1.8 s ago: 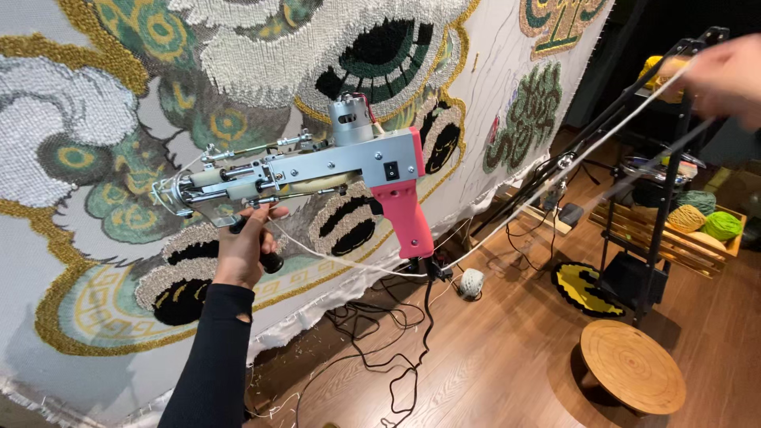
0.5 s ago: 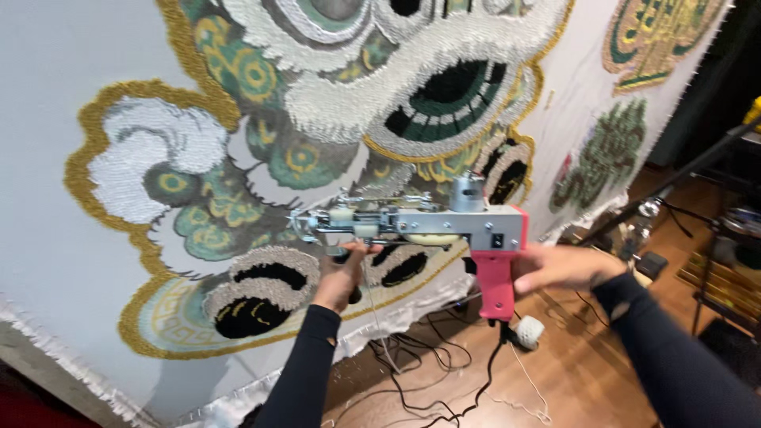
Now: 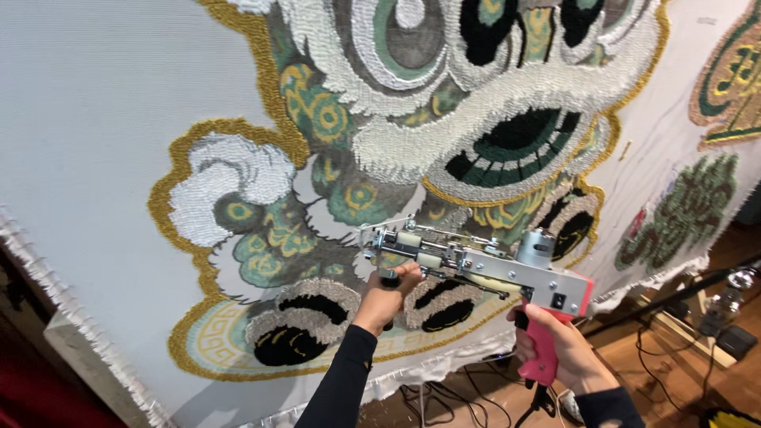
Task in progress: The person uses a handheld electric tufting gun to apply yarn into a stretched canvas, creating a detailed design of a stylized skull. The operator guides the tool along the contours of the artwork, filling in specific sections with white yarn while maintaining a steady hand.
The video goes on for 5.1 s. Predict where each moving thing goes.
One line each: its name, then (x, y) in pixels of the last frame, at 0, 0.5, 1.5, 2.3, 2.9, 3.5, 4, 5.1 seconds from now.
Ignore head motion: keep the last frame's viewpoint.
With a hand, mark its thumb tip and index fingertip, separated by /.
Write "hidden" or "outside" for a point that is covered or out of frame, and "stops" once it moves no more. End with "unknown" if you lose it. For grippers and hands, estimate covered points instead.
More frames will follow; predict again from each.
pink and silver tufting gun: (499, 273) (496, 276) (472, 287) (479, 302) (480, 285) (459, 265) (448, 254) (412, 238)
white yarn strand: (421, 374) (413, 345) (391, 349) (395, 371) (392, 357) (394, 340) (364, 340) (360, 323)
left hand: (418, 272)/(417, 275) (408, 275)/(405, 266) (381, 283)/(377, 282) (386, 295)/(378, 282) (385, 290)/(378, 279) (362, 264)/(360, 268) (357, 255)/(355, 258) (343, 229)/(348, 231)
right hand: (530, 309)/(512, 318) (523, 312)/(509, 320) (498, 334)/(485, 340) (506, 357)/(504, 357) (506, 337)/(488, 347) (479, 314)/(467, 322) (465, 303)/(457, 313) (400, 288)/(407, 296)

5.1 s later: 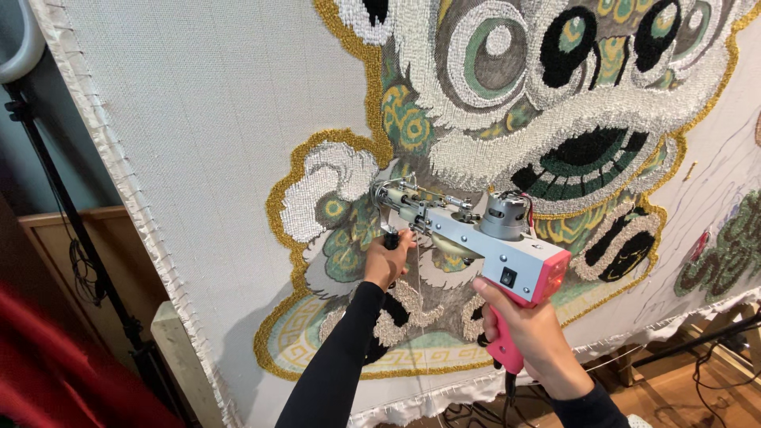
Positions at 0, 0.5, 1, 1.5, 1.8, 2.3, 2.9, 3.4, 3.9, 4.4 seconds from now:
pink and silver tufting gun: (482, 244) (477, 241) (482, 239) (492, 238) (520, 251) (546, 261) (519, 264) (499, 259) (471, 254) (477, 248)
white yarn strand: (421, 321) (413, 316) (410, 314) (415, 324) (423, 336) (441, 346) (423, 347) (422, 343) (401, 337) (413, 319)
left hand: (409, 232)/(411, 235) (405, 229)/(407, 227) (408, 224)/(410, 227) (416, 237)/(415, 230) (430, 252)/(435, 252) (448, 262)/(448, 267) (435, 269)/(437, 274) (428, 259)/(427, 263) (413, 241)/(416, 244) (412, 235)/(411, 232)
right hand: (479, 287)/(484, 295) (475, 287)/(477, 293) (479, 281)/(478, 288) (500, 282)/(490, 285) (541, 300)/(519, 296) (571, 312)/(541, 309) (544, 312)/(520, 313) (521, 304)/(503, 306) (471, 295)/(474, 303) (474, 288)/(478, 295)

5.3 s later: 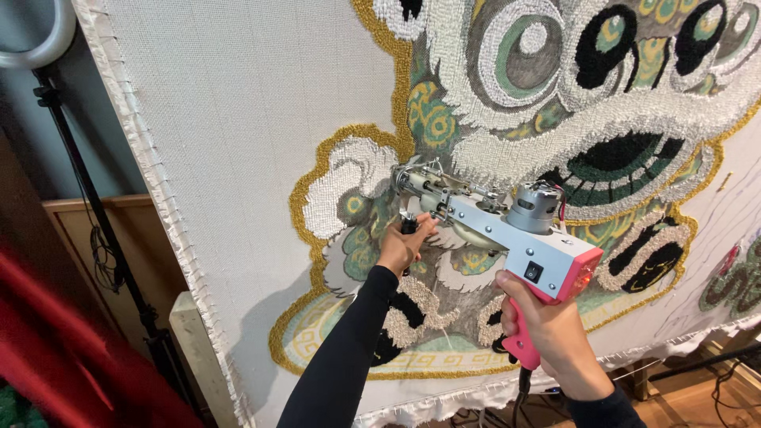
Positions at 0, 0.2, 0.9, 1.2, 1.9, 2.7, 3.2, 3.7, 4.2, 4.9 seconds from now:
pink and silver tufting gun: (502, 234) (501, 234) (551, 247) (566, 253) (569, 261) (572, 278) (561, 284) (553, 283) (548, 279) (544, 275)
white yarn strand: (433, 303) (433, 304) (431, 341) (476, 340) (479, 341) (479, 342) (466, 348) (456, 351) (450, 352) (448, 351)
left hand: (432, 221)/(430, 216) (433, 222)/(428, 217) (460, 245)/(460, 245) (472, 251)/(460, 236) (480, 258)/(476, 256) (392, 207)/(417, 226) (432, 270)/(438, 262) (463, 276)/(466, 283) (463, 286)/(457, 290) (456, 274)/(458, 281)
right hand: (501, 283)/(500, 285) (499, 282)/(499, 287) (580, 299)/(547, 296) (594, 307)/(558, 305) (598, 321)/(564, 312) (597, 336)/(561, 324) (590, 339)/(555, 329) (584, 337)/(549, 330) (578, 332)/(543, 330) (571, 327)/(536, 326)

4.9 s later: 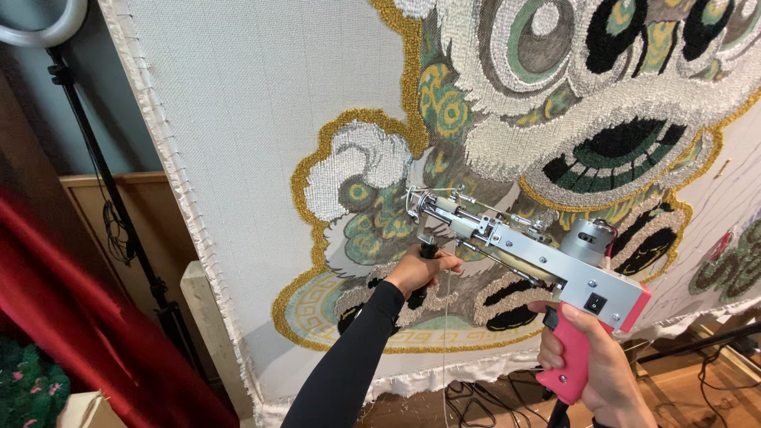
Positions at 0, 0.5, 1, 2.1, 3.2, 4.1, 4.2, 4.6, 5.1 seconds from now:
pink and silver tufting gun: (542, 259) (534, 255) (505, 244) (474, 247) (482, 243) (565, 250) (561, 249) (545, 258) (537, 253)
white yarn strand: (446, 333) (444, 330) (435, 320) (442, 299) (436, 302) (451, 324) stops
left hand: (455, 257)/(457, 264) (452, 253)/(453, 258) (438, 236)/(438, 239) (425, 224)/(424, 220) (424, 220)/(419, 211) (468, 241)/(465, 245) (468, 242)/(465, 246) (461, 252)/(461, 258) (458, 251)/(457, 254)
right hand: (568, 310)/(533, 309) (557, 306)/(526, 306) (512, 290)/(501, 288) (470, 289)/(479, 294) (473, 285)/(475, 291) (583, 303)/(551, 297) (582, 306)/(550, 299) (568, 312)/(539, 305) (558, 305)/(532, 302)

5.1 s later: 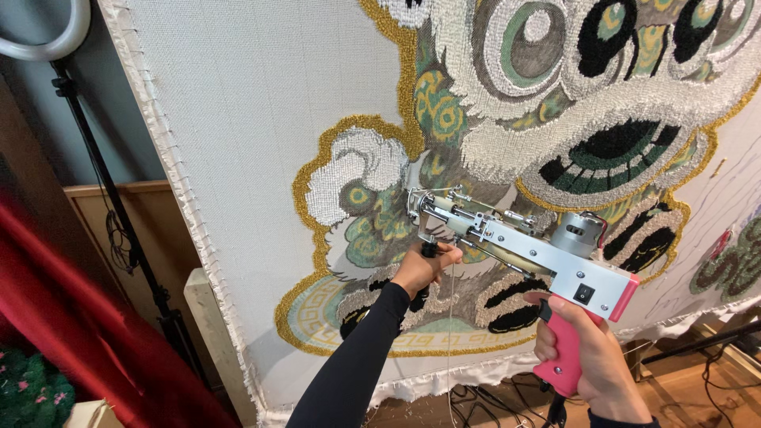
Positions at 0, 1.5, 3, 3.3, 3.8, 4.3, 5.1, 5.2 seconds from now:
pink and silver tufting gun: (534, 253) (499, 224) (506, 208) (513, 209) (552, 211) (567, 225) (549, 240) (547, 239)
white yarn strand: (451, 327) (439, 307) (437, 285) (439, 287) (455, 308) (469, 312) (457, 327) (455, 327)
left hand: (458, 252)/(457, 256) (438, 217)/(435, 214) (438, 199)/(437, 197) (442, 202)/(441, 198) (467, 215)/(468, 214) (478, 220)/(480, 215) (467, 244)/(471, 247) (466, 245)/(469, 248)
right hand: (555, 303)/(531, 300) (502, 264)/(500, 270) (508, 251)/(503, 261) (516, 251)/(507, 259) (579, 257)/(546, 255) (597, 277)/(559, 273) (578, 284)/(548, 285) (576, 283)/(547, 285)

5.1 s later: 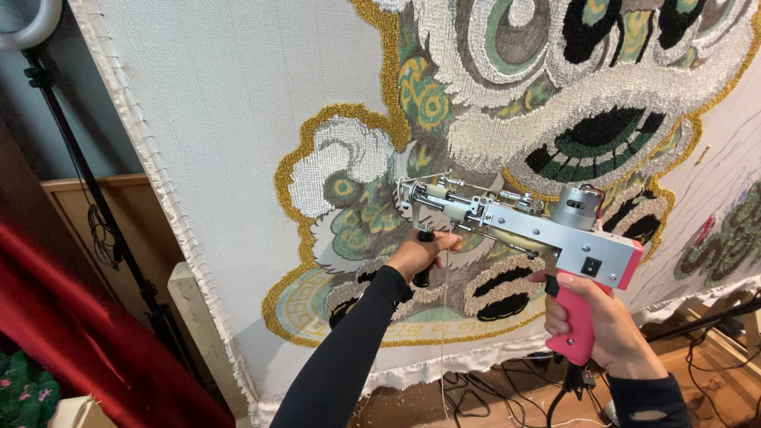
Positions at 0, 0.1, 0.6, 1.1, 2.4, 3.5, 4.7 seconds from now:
pink and silver tufting gun: (535, 232) (533, 231) (535, 234) (532, 234) (493, 227) (491, 219) (497, 200)
white yarn strand: (444, 321) (442, 321) (444, 323) (440, 322) (426, 311) (447, 291) (430, 279)
left hand: (453, 236)/(458, 239) (452, 238)/(456, 240) (455, 241)/(454, 248) (453, 237)/(456, 240) (429, 223)/(433, 226) (420, 208)/(422, 206) (423, 192)/(425, 194)
right hand: (563, 277)/(534, 278) (561, 276)/(533, 278) (562, 280)/(532, 282) (559, 280)/(530, 282) (498, 268)/(486, 272) (491, 260)/(485, 270) (498, 245)/(493, 256)

